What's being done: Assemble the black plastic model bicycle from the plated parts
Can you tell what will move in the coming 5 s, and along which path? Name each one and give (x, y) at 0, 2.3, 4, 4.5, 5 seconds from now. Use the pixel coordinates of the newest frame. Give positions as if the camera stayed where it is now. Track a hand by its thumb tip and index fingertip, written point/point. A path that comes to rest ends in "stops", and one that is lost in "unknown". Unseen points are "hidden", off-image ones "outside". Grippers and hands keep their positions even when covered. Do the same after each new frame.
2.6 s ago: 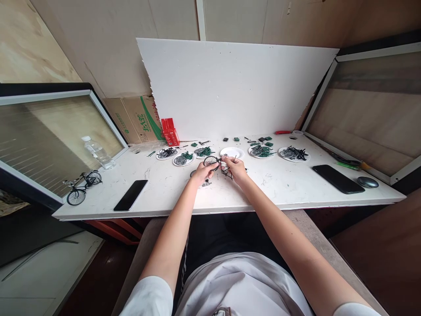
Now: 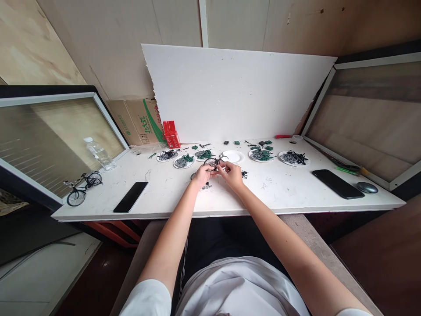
partly assembled black model bicycle: (216, 164) (202, 158) stops
left hand: (215, 166)/(216, 167) (203, 156)/(208, 158) (205, 157)/(207, 158) unknown
right hand: (218, 166)/(219, 168) (217, 171)/(216, 170) (216, 178)/(213, 180) stops

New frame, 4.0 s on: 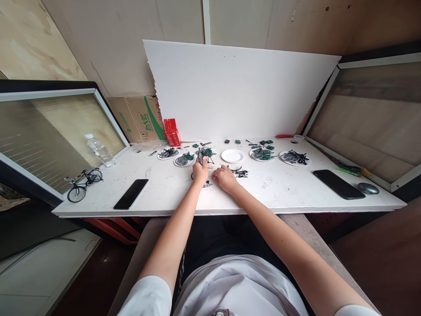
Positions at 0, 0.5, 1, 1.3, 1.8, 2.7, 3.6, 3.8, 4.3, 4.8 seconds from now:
partly assembled black model bicycle: (203, 157) (204, 158) (205, 158) (206, 158) (218, 160) (219, 160) (217, 160) stops
right hand: (216, 176)/(214, 178) (215, 176)/(214, 179) (216, 175)/(214, 176) (220, 166)/(218, 168) (221, 162)/(220, 164) (222, 161)/(219, 164) (219, 163)/(217, 163) stops

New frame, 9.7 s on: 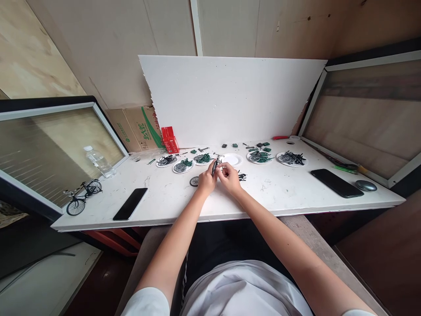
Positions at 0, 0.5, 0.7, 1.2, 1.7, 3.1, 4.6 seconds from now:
partly assembled black model bicycle: (216, 166) (215, 165) (215, 165) (215, 165) (216, 167) (218, 176) (218, 177)
left hand: (217, 170)/(214, 160) (216, 170)/(212, 159) (215, 170)/(211, 159) (215, 171)/(212, 159) (216, 173)/(214, 161) (216, 183)/(217, 171) (215, 182)/(217, 170)
right hand: (218, 169)/(218, 169) (217, 170)/(217, 170) (216, 171)/(216, 171) (216, 169)/(217, 171) (218, 173)/(217, 172) (220, 181)/(220, 179) (220, 181)/(220, 181)

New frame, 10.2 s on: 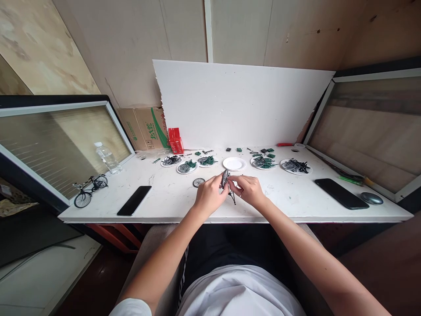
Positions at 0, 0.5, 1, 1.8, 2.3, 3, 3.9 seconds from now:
right hand: (230, 181)/(227, 181) (230, 180)/(228, 180) (227, 176)/(228, 181) (237, 175)/(235, 175) (231, 178)/(230, 179) stops

